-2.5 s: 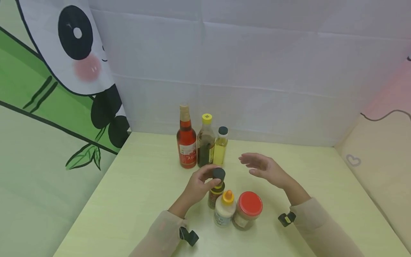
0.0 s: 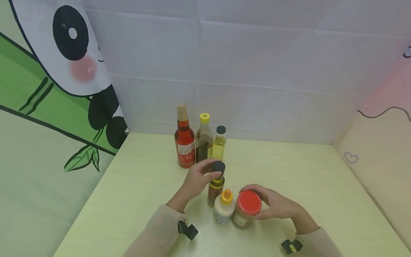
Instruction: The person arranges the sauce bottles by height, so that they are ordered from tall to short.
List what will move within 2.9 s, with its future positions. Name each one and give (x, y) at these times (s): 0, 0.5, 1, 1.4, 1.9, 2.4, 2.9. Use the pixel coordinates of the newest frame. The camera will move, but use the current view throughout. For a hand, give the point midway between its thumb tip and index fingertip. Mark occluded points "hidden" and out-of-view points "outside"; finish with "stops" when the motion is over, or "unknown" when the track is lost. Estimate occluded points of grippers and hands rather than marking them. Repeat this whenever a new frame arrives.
small brown bottle with black cap and yellow collar: (216, 186) (221, 177) (225, 166) (228, 160) (231, 156) stops
left hand: (215, 167) (220, 157) (224, 146) (226, 141) (230, 138) stops

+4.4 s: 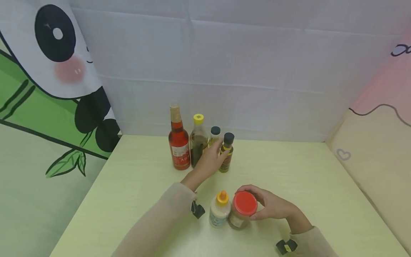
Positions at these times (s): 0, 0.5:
left hand: (220, 143) (217, 155)

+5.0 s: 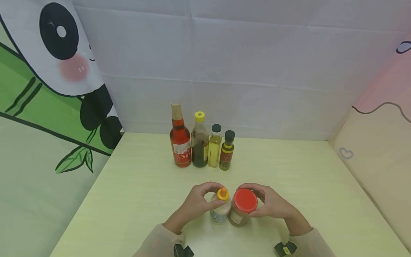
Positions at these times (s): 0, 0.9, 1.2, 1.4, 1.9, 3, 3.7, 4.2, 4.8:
white squeeze bottle with orange nozzle: (220, 206) (219, 203) (219, 199) (219, 194) (222, 183) (231, 176) (237, 170) (240, 166) (240, 163)
jar with red lid: (243, 207) (243, 208) (243, 208) (243, 208) (242, 208) (238, 216) stops
left hand: (219, 194) (216, 187) (217, 182) (217, 177) (219, 166) (231, 160) (236, 154) (239, 151) (239, 149)
right hand: (236, 199) (237, 200) (237, 200) (237, 200) (236, 199) (232, 207) stops

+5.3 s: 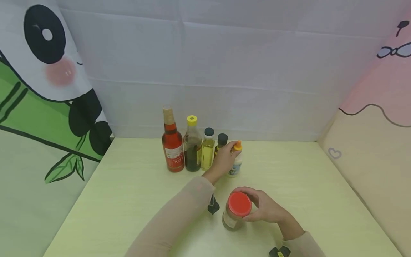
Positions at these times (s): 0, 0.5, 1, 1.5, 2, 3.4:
jar with red lid: (237, 211) (238, 205) (246, 188) (250, 172) (252, 165) (251, 161)
right hand: (231, 203) (232, 197) (241, 177) (246, 161) (248, 154) (248, 152)

